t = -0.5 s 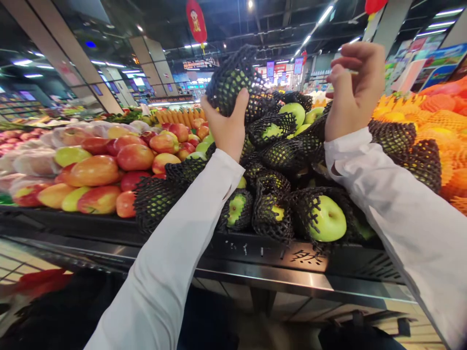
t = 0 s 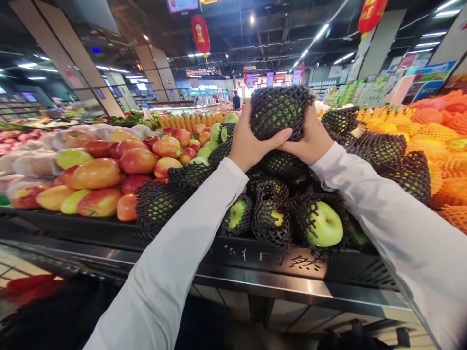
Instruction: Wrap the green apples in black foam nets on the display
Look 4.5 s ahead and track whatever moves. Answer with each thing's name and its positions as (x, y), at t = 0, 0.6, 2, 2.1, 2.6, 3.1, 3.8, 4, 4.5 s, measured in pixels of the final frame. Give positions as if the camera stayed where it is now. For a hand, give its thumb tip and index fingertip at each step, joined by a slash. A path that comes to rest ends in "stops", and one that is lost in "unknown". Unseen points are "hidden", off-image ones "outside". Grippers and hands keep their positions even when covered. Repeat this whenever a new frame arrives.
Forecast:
green apple: (278, 114) (303, 124) (311, 118) stops
black foam net: (281, 113) (306, 123) (310, 116) stops
green apple in black foam net: (270, 138) (270, 138) (270, 138) (270, 138) (262, 139) (262, 136) (270, 125) (280, 115) (275, 114)
left hand: (291, 126)/(267, 99) (269, 114)/(266, 101) (249, 139)/(256, 133) (248, 135)/(258, 134) (256, 153)/(253, 149) (254, 152)/(256, 149) (249, 122)/(261, 114) (260, 111)/(265, 121) (265, 119)/(260, 116)
right hand: (266, 148)/(282, 90) (290, 140)/(307, 106) (280, 143)/(274, 143) (282, 141)/(274, 139) (269, 144)/(264, 132) (263, 157)/(270, 130) (266, 140)/(279, 111) (270, 130)/(289, 101) (272, 118)/(285, 104)

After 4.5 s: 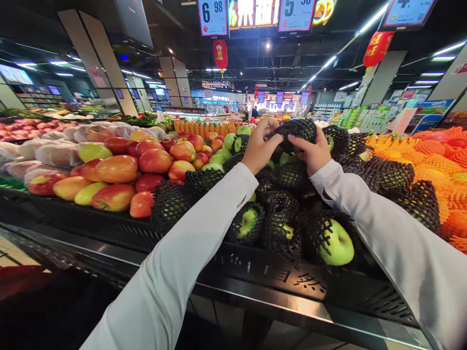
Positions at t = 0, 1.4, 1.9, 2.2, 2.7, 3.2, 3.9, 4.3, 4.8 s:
green apple in black foam net: (296, 134) (321, 143) (318, 143) (322, 139) (330, 135) hidden hidden hidden hidden
black foam net: (287, 129) (287, 129) (287, 129) (287, 129) (303, 115) (295, 128) (298, 132) (291, 132) (301, 128)
left hand: (281, 136)/(278, 133) (272, 171)/(282, 146) (277, 156)/(280, 149) (286, 143)/(286, 138) (297, 131)/(300, 118) (289, 145)/(298, 139) (277, 134)/(289, 133) (292, 142)/(297, 132) (300, 136)/(303, 125)
right hand: (289, 136)/(301, 125) (312, 141)/(330, 124) (302, 160)/(323, 132) (300, 162)/(318, 134) (304, 149)/(326, 124) (306, 137)/(299, 130) (297, 137)/(300, 134) (300, 142)/(297, 123) (297, 147)/(305, 116)

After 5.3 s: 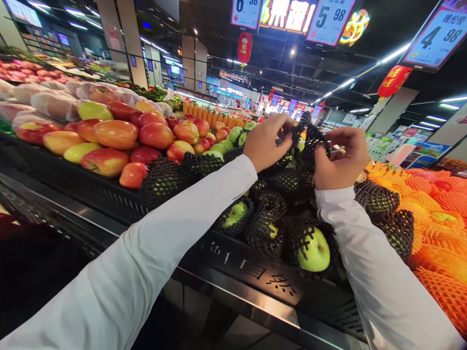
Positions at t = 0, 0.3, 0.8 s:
black foam net: (309, 138) (326, 127) (319, 129)
left hand: (286, 136)/(294, 130) (285, 148)/(296, 146) (281, 154)/(284, 154)
right hand: (321, 148)/(328, 137) (342, 136)/(346, 153) unknown

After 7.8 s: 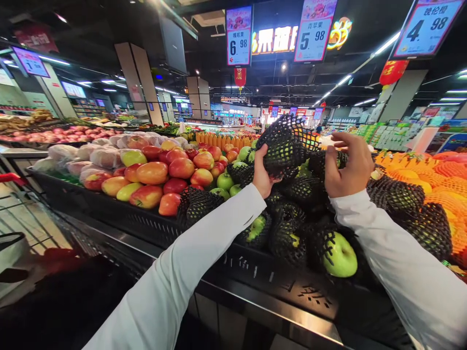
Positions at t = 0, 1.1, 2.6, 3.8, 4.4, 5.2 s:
black foam net: (286, 144) (299, 167) (317, 158) (290, 153) (299, 158) (275, 158)
green apple: (280, 150) (294, 167) (313, 155) (290, 151) (294, 158) (271, 155)
left hand: (261, 143)/(281, 150) (276, 147)/(293, 149) (297, 153)/(291, 159) (302, 166)/(279, 140) (308, 179)/(290, 141) (286, 160)/(267, 137)
right hand: (331, 149)/(328, 135) (303, 167)/(309, 158) (294, 171)/(314, 139) (305, 165)/(315, 141) (327, 148)/(326, 142) (310, 161)/(306, 144)

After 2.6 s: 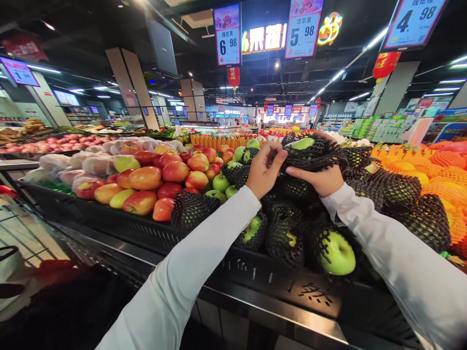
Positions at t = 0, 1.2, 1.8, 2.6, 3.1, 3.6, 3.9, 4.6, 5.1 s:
black foam net: (309, 155) (283, 151) (292, 156) (267, 156) (220, 220) (227, 208) (238, 195) hidden hidden
green apple: (306, 152) (282, 149) (286, 156) (263, 154) (218, 219) (225, 207) (238, 195) hidden hidden
left hand: (288, 150)/(283, 157) (295, 163)/(271, 138) (303, 176)/(282, 138) (279, 158)/(258, 136) (222, 237)/(229, 203) (234, 220)/(235, 200) (252, 195)/(244, 191) (260, 208)/(241, 183) (263, 207)/(246, 190)
right hand: (287, 169)/(306, 135) (298, 162)/(306, 137) (319, 144)/(318, 137) (303, 158)/(298, 141) (293, 165)/(291, 157) (293, 165)/(291, 162) (298, 158)/(298, 152) (349, 136)/(351, 126) (310, 154)/(319, 142)

